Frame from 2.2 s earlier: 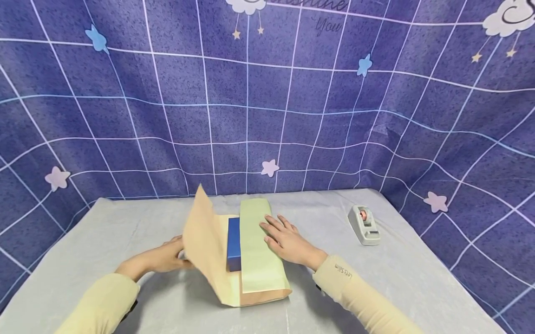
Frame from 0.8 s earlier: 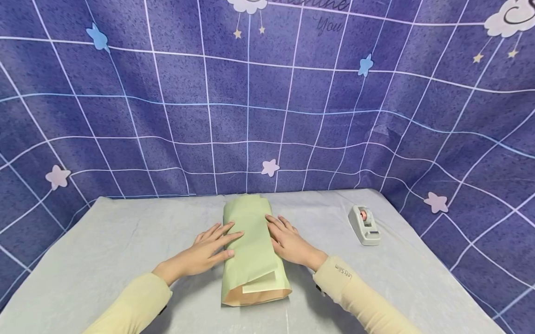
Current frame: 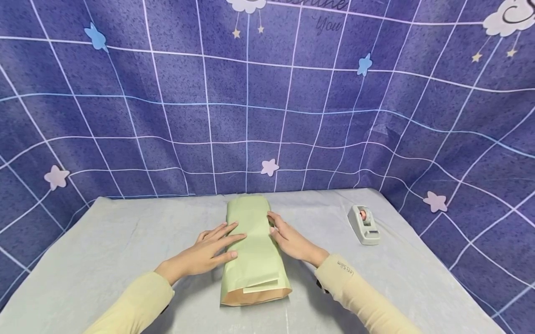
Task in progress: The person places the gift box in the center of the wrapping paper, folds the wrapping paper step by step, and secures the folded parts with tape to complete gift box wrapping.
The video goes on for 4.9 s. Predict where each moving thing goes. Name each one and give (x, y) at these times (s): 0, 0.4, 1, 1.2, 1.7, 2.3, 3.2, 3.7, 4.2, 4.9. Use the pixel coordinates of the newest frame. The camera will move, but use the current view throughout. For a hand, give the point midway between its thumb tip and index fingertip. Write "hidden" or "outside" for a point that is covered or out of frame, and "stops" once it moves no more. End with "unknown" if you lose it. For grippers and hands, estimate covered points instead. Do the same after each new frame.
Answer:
left hand: (235, 245) (236, 245) (233, 229) (232, 220) (232, 214) (226, 232) (224, 263) (225, 288) (225, 295) (225, 235)

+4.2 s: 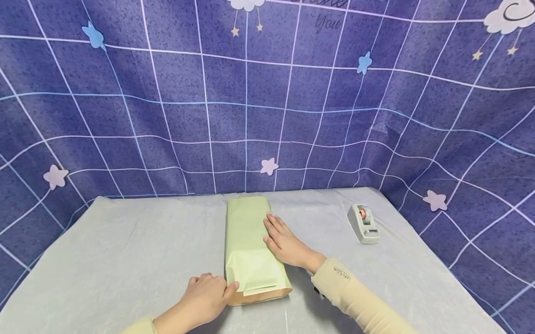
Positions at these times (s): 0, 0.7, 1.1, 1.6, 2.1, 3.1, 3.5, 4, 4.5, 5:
left hand: (224, 294) (225, 234) (232, 234) (238, 237) stops

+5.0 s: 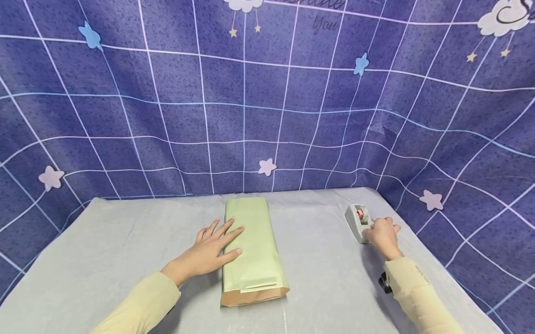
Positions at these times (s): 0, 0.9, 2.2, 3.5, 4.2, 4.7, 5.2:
right hand: (364, 235) (367, 231) (368, 225) (368, 230) (370, 237) stops

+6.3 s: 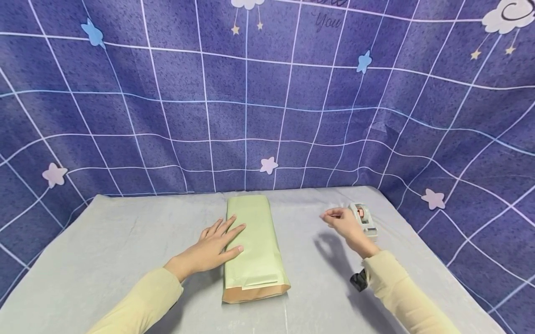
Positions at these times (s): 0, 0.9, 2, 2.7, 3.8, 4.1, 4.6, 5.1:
piece of clear tape: (321, 216) (269, 231) (269, 229) (269, 228) hidden hidden hidden hidden
right hand: (316, 217) (265, 229) (264, 229) (264, 228) (258, 242) stops

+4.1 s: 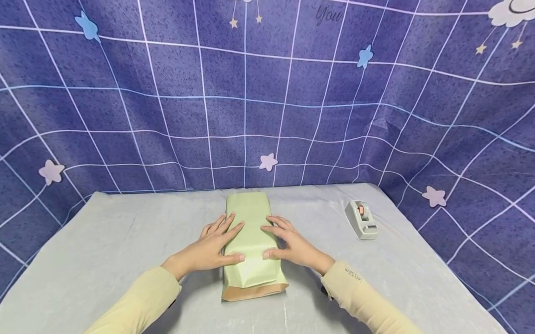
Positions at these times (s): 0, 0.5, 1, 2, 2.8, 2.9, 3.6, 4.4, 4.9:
left hand: (238, 239) (235, 241) (234, 242) (228, 267) (222, 266) (222, 265) (231, 260) (233, 240) (236, 237)

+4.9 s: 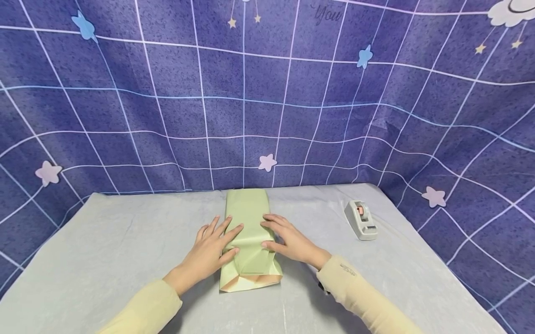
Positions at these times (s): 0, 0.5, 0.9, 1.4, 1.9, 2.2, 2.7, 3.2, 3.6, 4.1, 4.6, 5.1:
right hand: (256, 234) (263, 251) (270, 259) (276, 270) (278, 274) (277, 279) (270, 244) (259, 237) stops

